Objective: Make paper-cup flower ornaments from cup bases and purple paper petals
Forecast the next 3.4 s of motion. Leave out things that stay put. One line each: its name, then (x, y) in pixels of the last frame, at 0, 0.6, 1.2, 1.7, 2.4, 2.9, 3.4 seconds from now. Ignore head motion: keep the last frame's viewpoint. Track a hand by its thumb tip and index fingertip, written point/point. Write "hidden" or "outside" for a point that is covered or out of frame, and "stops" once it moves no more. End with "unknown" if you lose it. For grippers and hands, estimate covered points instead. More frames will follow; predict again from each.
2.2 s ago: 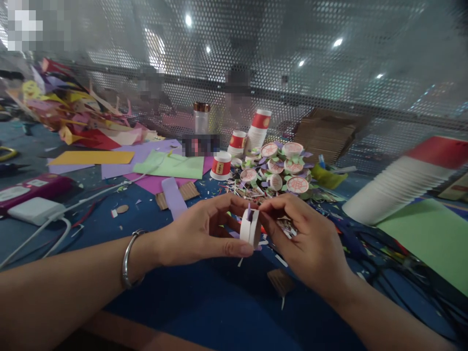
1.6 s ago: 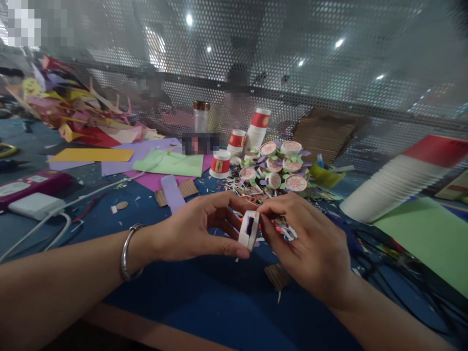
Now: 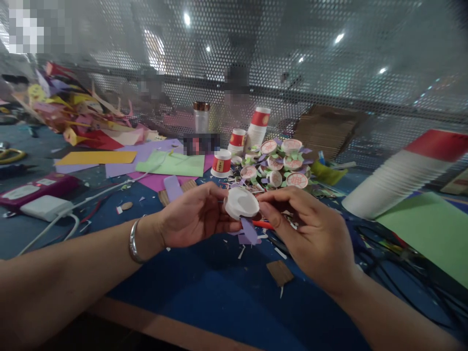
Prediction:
white paper-cup base with purple paper tabs: (241, 203) (233, 196) (231, 196) (226, 192) (237, 206) (240, 215) (248, 250)
left hand: (230, 195)/(248, 198) (241, 196)/(239, 193) (246, 202)/(238, 198) (243, 197)/(234, 194) (246, 216)/(243, 204) (254, 232)/(251, 195) (244, 277)/(254, 241)
right hand: (263, 207)/(257, 203) (248, 210)/(249, 198) (250, 210)/(251, 199) (248, 210)/(249, 201) (248, 207)/(245, 206) (250, 207)/(248, 211) (260, 202)/(259, 210)

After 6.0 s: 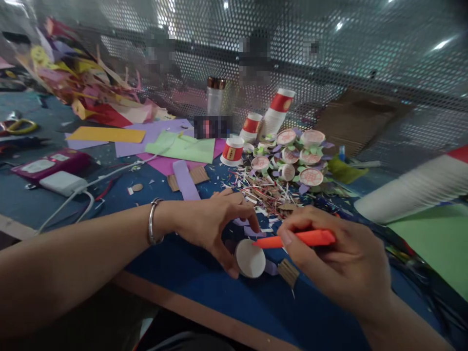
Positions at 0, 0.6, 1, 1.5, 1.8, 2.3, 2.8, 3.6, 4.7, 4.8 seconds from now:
orange-red marker pen: (295, 240) (277, 249) (276, 250) (275, 252) (273, 252) (272, 254) (273, 258) (282, 253) stops
left hand: (239, 284)/(258, 235) (241, 280)/(252, 246) stops
right hand: (285, 232)/(287, 247) (267, 243)/(267, 254) (267, 243)/(267, 256) (267, 243)/(269, 258) (265, 244)/(266, 258) (265, 247)/(264, 259) (266, 253)/(267, 265) (273, 246)/(274, 260) (271, 242)/(273, 256) (271, 242)/(272, 256)

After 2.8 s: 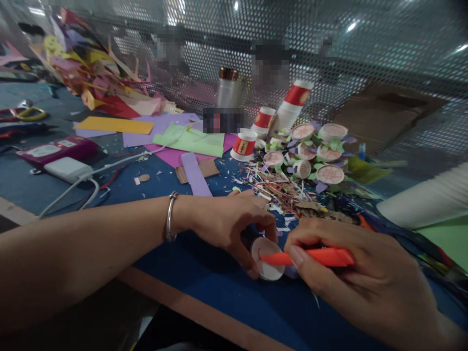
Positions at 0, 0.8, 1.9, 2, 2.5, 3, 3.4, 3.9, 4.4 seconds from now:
orange-red marker pen: (307, 257) (318, 252) (313, 250) (314, 250) (311, 248) (314, 249) (317, 254) (315, 259) (309, 249)
right hand: (295, 251)/(298, 266) (304, 243)/(307, 261) (300, 239)/(303, 256) (300, 239)/(302, 256) (297, 238)/(296, 251) (299, 239)/(305, 257) (301, 243)/(308, 262) (300, 251)/(309, 271) (296, 236)/(299, 257)

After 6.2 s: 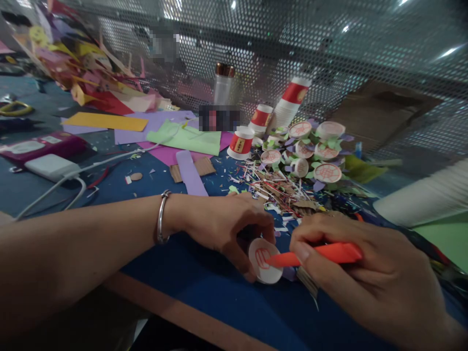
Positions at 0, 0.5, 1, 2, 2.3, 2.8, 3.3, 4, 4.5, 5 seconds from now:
orange-red marker pen: (313, 256) (315, 246) (313, 249) (308, 253) (311, 247) (315, 248) (308, 255) (314, 246) (311, 257) (315, 249)
right hand: (299, 245)/(304, 266) (302, 231)/(304, 255) (301, 236)/(304, 257) (295, 244)/(297, 262) (297, 234)/(300, 255) (300, 233)/(306, 255) (294, 245)/(295, 263) (303, 232)/(306, 253) (295, 248)/(303, 269) (301, 235)/(308, 258)

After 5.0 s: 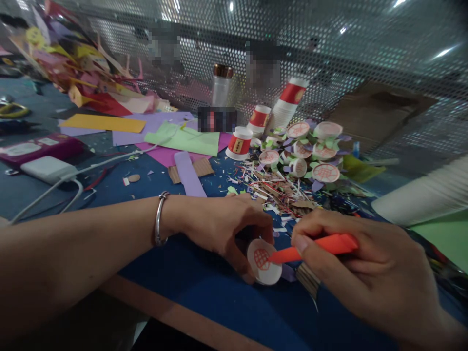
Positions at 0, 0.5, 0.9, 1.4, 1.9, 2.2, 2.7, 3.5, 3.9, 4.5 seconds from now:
orange-red marker pen: (314, 250) (320, 247) (315, 248) (315, 257) (309, 255) (305, 247) (302, 251) (307, 255) (307, 263) (306, 259)
right hand: (300, 236)/(306, 259) (305, 231)/(309, 255) (300, 235)/(305, 255) (295, 245)/(300, 262) (294, 242)/(294, 260) (290, 237)/(289, 248) (287, 243)/(289, 258) (293, 246)/(292, 263) (291, 254)/(293, 270) (292, 247)/(294, 265)

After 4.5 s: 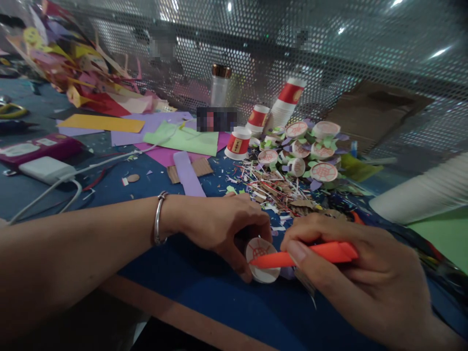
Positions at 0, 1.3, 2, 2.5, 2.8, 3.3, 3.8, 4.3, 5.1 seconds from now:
white paper-cup base with purple paper tabs: (263, 260) (262, 260) (262, 260) (262, 260) (262, 260) (262, 261) (253, 210) (248, 188) (286, 189)
orange-red marker pen: (303, 256) (312, 253) (316, 254) (312, 250) (315, 252) (346, 238) (319, 204) (264, 223) (272, 235)
left hand: (250, 286)/(263, 249) (245, 283)/(266, 249) (246, 281)/(265, 248) (246, 285)/(265, 248) (248, 285)/(265, 249) (244, 286)/(266, 247) (238, 229)/(265, 199) (239, 208)/(261, 176) (267, 212)/(282, 168)
right hand: (290, 244)/(292, 262) (298, 236)/(309, 264) (304, 238)/(317, 270) (297, 236)/(303, 259) (300, 233)/(306, 259) (329, 219)/(325, 240) (312, 201)/(299, 196) (276, 226)/(267, 221) (282, 204)/(271, 204)

